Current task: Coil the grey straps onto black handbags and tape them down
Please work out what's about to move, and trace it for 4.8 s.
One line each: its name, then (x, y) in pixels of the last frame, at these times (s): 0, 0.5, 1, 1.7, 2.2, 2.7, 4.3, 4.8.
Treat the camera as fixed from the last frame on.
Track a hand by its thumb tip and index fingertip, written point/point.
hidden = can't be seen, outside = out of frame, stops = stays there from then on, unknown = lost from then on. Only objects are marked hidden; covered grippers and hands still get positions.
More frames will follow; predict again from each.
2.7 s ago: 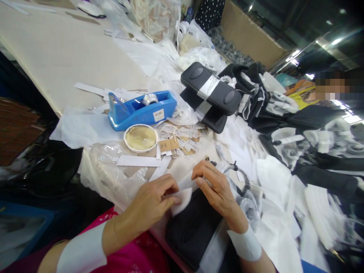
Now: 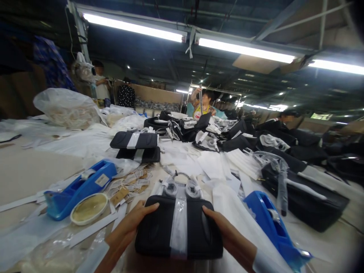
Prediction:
black handbag with taped band: (179, 221) (192, 219) (194, 185) (141, 139) (136, 129) (131, 125) stops
left hand: (161, 203)/(155, 203) (163, 202)/(154, 195) (155, 172)/(148, 163) (128, 125)/(126, 126) unknown
right hand: (202, 206)/(196, 213) (210, 209)/(207, 204) (199, 182)/(200, 173) (152, 126)/(151, 127) (150, 147)/(153, 144) outside/(175, 260) (231, 233)/(223, 225) unknown

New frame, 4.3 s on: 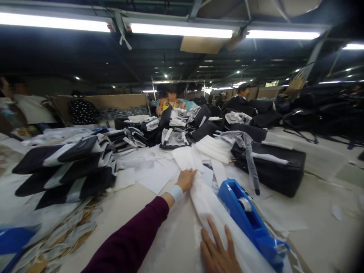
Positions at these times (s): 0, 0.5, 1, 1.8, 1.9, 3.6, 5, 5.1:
black handbag with coiled grey straps: (173, 119) (173, 119) (173, 119) (173, 119) (173, 119) (175, 118) (133, 172) (119, 206)
left hand: (194, 181)/(197, 172) (175, 157)/(175, 151) (154, 179)/(155, 174) (139, 183)/(143, 177) (139, 183)/(144, 177) (152, 149)/(151, 142) (124, 182)/(123, 181) unknown

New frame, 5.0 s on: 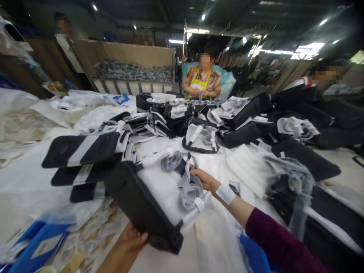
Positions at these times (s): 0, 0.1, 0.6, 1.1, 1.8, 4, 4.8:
black handbag with coiled grey straps: (156, 197) (142, 242) outside outside outside outside outside
right hand: (188, 177)/(184, 169) (179, 201)/(173, 192) (163, 238)/(155, 231) outside outside/(188, 269) (177, 238)/(181, 234) outside

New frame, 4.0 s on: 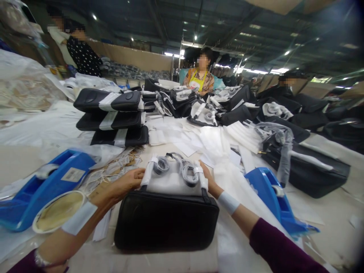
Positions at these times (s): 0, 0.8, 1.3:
black handbag with coiled grey straps: (169, 206) (167, 210) (166, 213)
left hand: (149, 186)/(155, 175) (147, 197)/(152, 184) (131, 189)/(144, 183)
right hand: (194, 166)/(197, 167) (200, 202)/(197, 202) (211, 196)/(200, 197)

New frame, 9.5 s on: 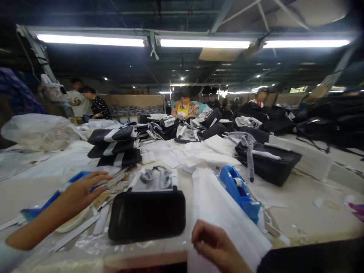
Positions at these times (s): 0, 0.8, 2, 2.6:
black handbag with coiled grey straps: (149, 205) (143, 202) (147, 197) (149, 204)
left hand: (109, 185)/(114, 179) (123, 203)/(125, 191) (131, 201)/(124, 195) (133, 198)/(130, 201)
right hand: (196, 231)/(196, 234) (174, 193)/(180, 182) (170, 199)/(174, 191) (168, 194)/(174, 201)

